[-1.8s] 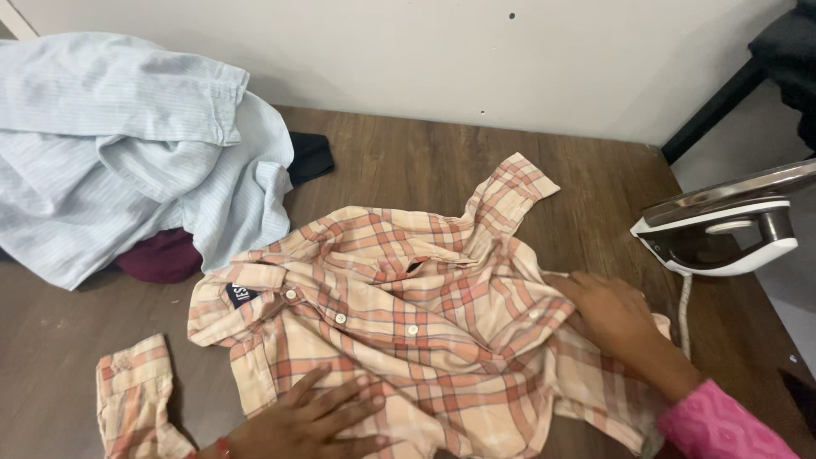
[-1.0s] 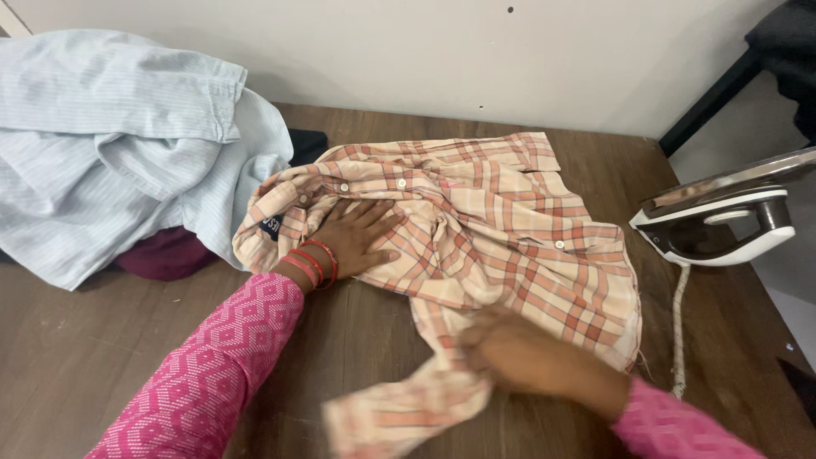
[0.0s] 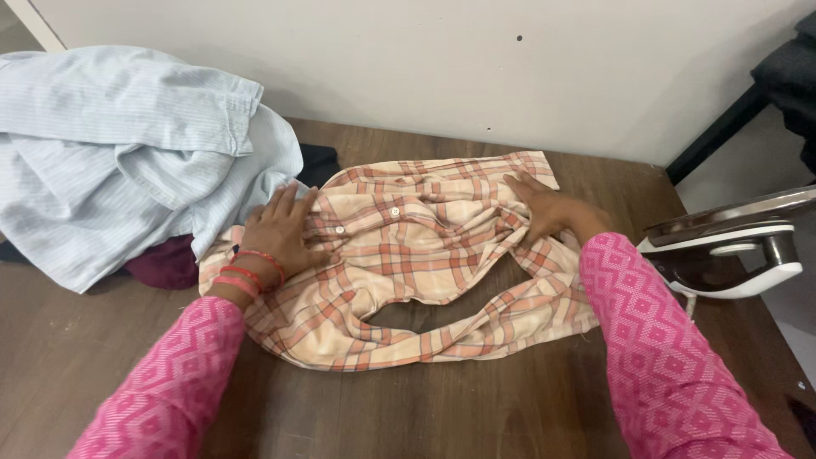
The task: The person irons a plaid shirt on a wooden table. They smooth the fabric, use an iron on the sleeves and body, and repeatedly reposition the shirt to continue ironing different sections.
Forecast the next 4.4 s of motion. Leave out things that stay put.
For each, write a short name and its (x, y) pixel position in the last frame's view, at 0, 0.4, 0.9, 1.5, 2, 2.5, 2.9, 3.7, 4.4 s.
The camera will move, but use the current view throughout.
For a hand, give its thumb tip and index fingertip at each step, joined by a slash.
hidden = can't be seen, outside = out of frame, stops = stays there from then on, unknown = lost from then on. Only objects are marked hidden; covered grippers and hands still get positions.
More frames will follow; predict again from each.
peach plaid shirt: (414, 255) (416, 292) (442, 319) (467, 127) (450, 216) (444, 213) (425, 241) (399, 211) (399, 212)
left hand: (331, 260)/(319, 190) (306, 317)/(305, 233) (306, 315)/(315, 257) (314, 132)/(303, 81) (344, 248)/(359, 224) (364, 271)/(369, 257) (421, 301)/(425, 291) (442, 305)/(437, 272) (535, 380)/(540, 332)
right hand: (526, 255)/(510, 176) (547, 291)/(526, 233) (579, 343)/(560, 290) (614, 183)/(646, 159) (571, 233)/(572, 203) (536, 241)/(533, 227) (560, 378)/(556, 351) (577, 368)/(572, 352) (711, 267)/(735, 264)

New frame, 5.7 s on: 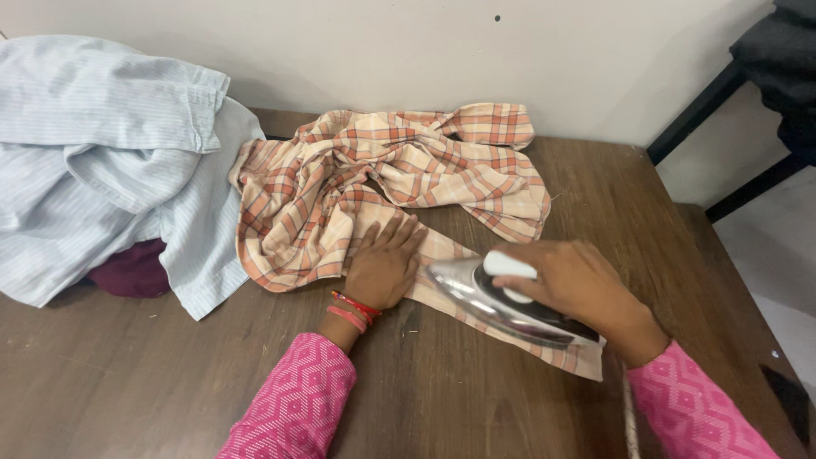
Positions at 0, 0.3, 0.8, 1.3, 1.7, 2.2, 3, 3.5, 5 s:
peach plaid shirt: (376, 191) (373, 190) (367, 197) (410, 221) (400, 219) (392, 207) (396, 211) (396, 215) (354, 207)
black and white clothes iron: (516, 300) (518, 295) (596, 344) (665, 346) (554, 322) (463, 305) (468, 276) (543, 345) (729, 247)
left hand: (417, 258)/(420, 227) (414, 255)/(417, 225) (421, 264)/(416, 227) (610, 442)/(617, 390) (412, 323)/(404, 303) (394, 244)/(402, 232) (383, 247)/(398, 237) (385, 255)/(397, 236) (99, 336)/(122, 325)
right hand: (501, 282)/(500, 248) (502, 277)/(501, 245) (580, 328)/(578, 293) (654, 307)/(662, 270) (538, 283)/(541, 243) (461, 299)/(442, 261) (460, 259)/(457, 228) (540, 335)/(529, 295) (496, 225)/(485, 206)

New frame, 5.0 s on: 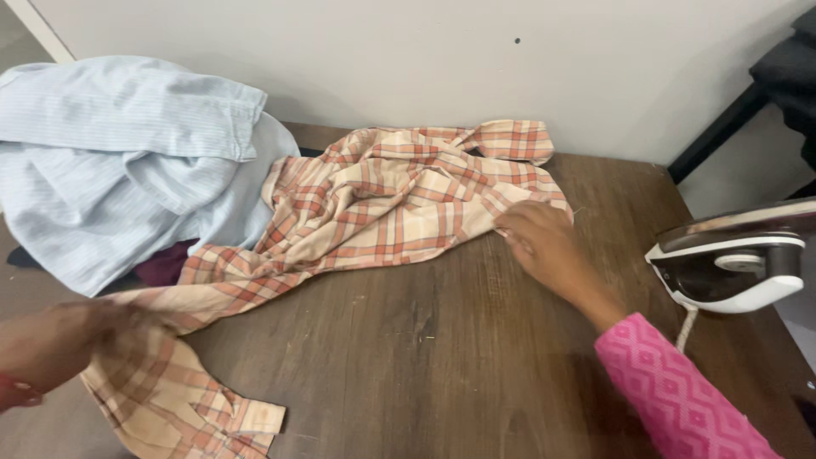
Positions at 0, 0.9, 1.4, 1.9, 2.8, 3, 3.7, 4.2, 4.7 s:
peach plaid shirt: (376, 217) (440, 246) (484, 160) (471, 296) (469, 293) (462, 299) (459, 301) (470, 306) (469, 310)
black and white clothes iron: (737, 261) (737, 261) (737, 261) (737, 261) (784, 287) (678, 353) (627, 344) (628, 354) (672, 443)
left hand: (139, 326)/(160, 318) (288, 207)/(293, 196) (188, 193)/(211, 160) (345, 401)/(362, 365) (514, 365)/(521, 323) (472, 277)/(482, 255) (480, 296)/(492, 270) stops
right hand: (514, 240)/(503, 220) (623, 236)/(632, 234) (697, 204)/(702, 171) (622, 389)/(614, 345) (768, 295)/(781, 292) (664, 339)/(669, 309) (607, 318)/(624, 294) (605, 347)/(616, 314) (667, 453)/(657, 405)

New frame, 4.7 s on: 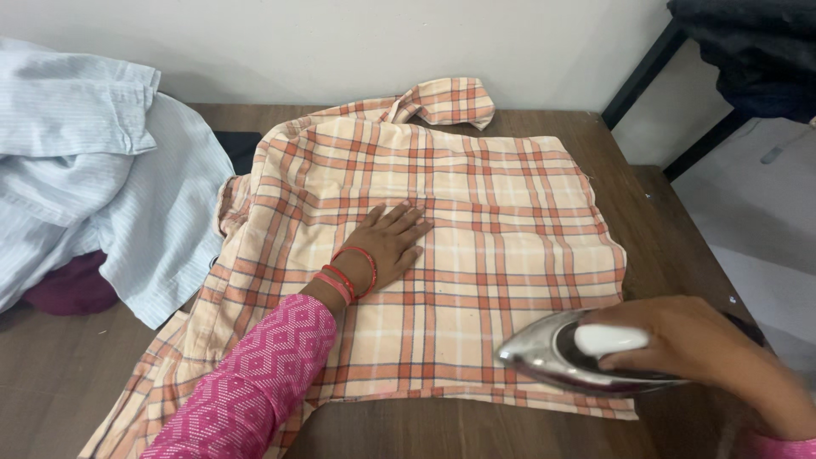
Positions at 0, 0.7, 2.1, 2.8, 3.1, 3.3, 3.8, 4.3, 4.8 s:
peach plaid shirt: (414, 268) (410, 274) (442, 256) (442, 259) (455, 252) (457, 255) (455, 257) (451, 255) (448, 304)
black and white clothes iron: (593, 353) (662, 303) (451, 312) (495, 293) (329, 325) (323, 265) (412, 264) (444, 349) (378, 262)
left hand: (419, 250)/(427, 224) (596, 400)/(620, 367) (337, 226)/(343, 198) (384, 328)/(396, 285) (280, 240)/(278, 205) (271, 240)/(265, 207) (261, 241)/(257, 204) (376, 308)/(384, 267) (356, 176)/(359, 148)
right hand: (604, 362)/(593, 321) (643, 269)/(656, 230) (477, 319)/(456, 288) (520, 290)/(506, 253) (360, 314)/(335, 274) (328, 258)/(313, 215) (430, 259)/(413, 222) (487, 347)/(459, 306) (405, 269)/(383, 233)

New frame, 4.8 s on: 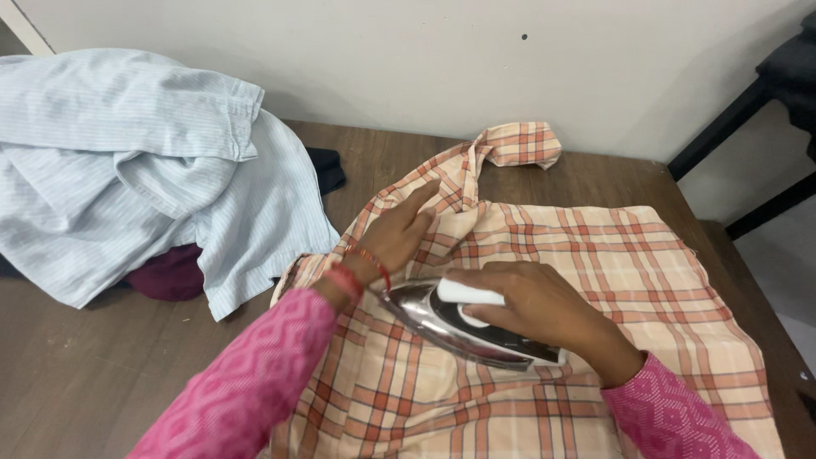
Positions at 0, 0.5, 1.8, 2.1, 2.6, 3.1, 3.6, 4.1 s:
peach plaid shirt: (504, 357) (487, 337) (461, 326) (457, 328) (458, 317) (462, 323) (458, 351) (445, 364)
black and white clothes iron: (472, 321) (513, 285) (559, 252) (622, 267) (647, 279) (699, 280) (743, 359) (716, 237)
left hand: (428, 217)/(432, 189) (372, 214)/(366, 187) (348, 241)/(342, 209) (349, 239)/(341, 208) (545, 271)/(535, 236) (542, 274)/(533, 238) (523, 355)/(519, 305) (508, 294)/(502, 245)
right hand: (469, 316)/(449, 276) (505, 264)/(501, 233) (551, 217)/(559, 195) (615, 231)/(624, 212) (641, 238)/(651, 217) (708, 236)/(722, 221) (746, 311)/(768, 294) (716, 259)/(756, 243)

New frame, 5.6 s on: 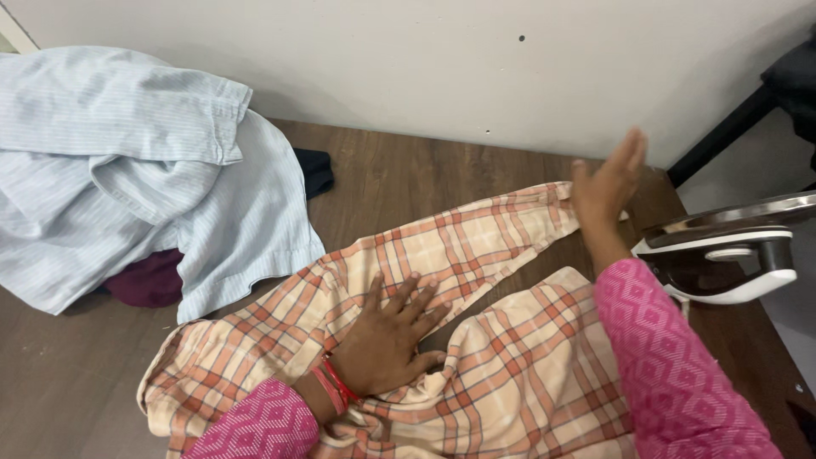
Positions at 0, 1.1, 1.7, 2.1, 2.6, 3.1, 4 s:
peach plaid shirt: (408, 351) (412, 370) (408, 367) (408, 356) (404, 357) (398, 349) (398, 347)
black and white clothes iron: (724, 255) (725, 245) (410, 295) (472, 255) (523, 246) (532, 230) (560, 227)
left hand: (444, 357)/(444, 304) (442, 299)/(443, 264) (365, 270)/(345, 220) (381, 281)/(365, 238) (439, 267)/(435, 228) (492, 256)/(480, 219) (492, 259)/(481, 221)
right hand: (581, 166)/(638, 134) (710, 257)/(741, 252) (387, 257)/(382, 220) (460, 221)/(460, 189) (515, 206)/(520, 178) (527, 192)/(536, 166) (554, 190)/(562, 163)

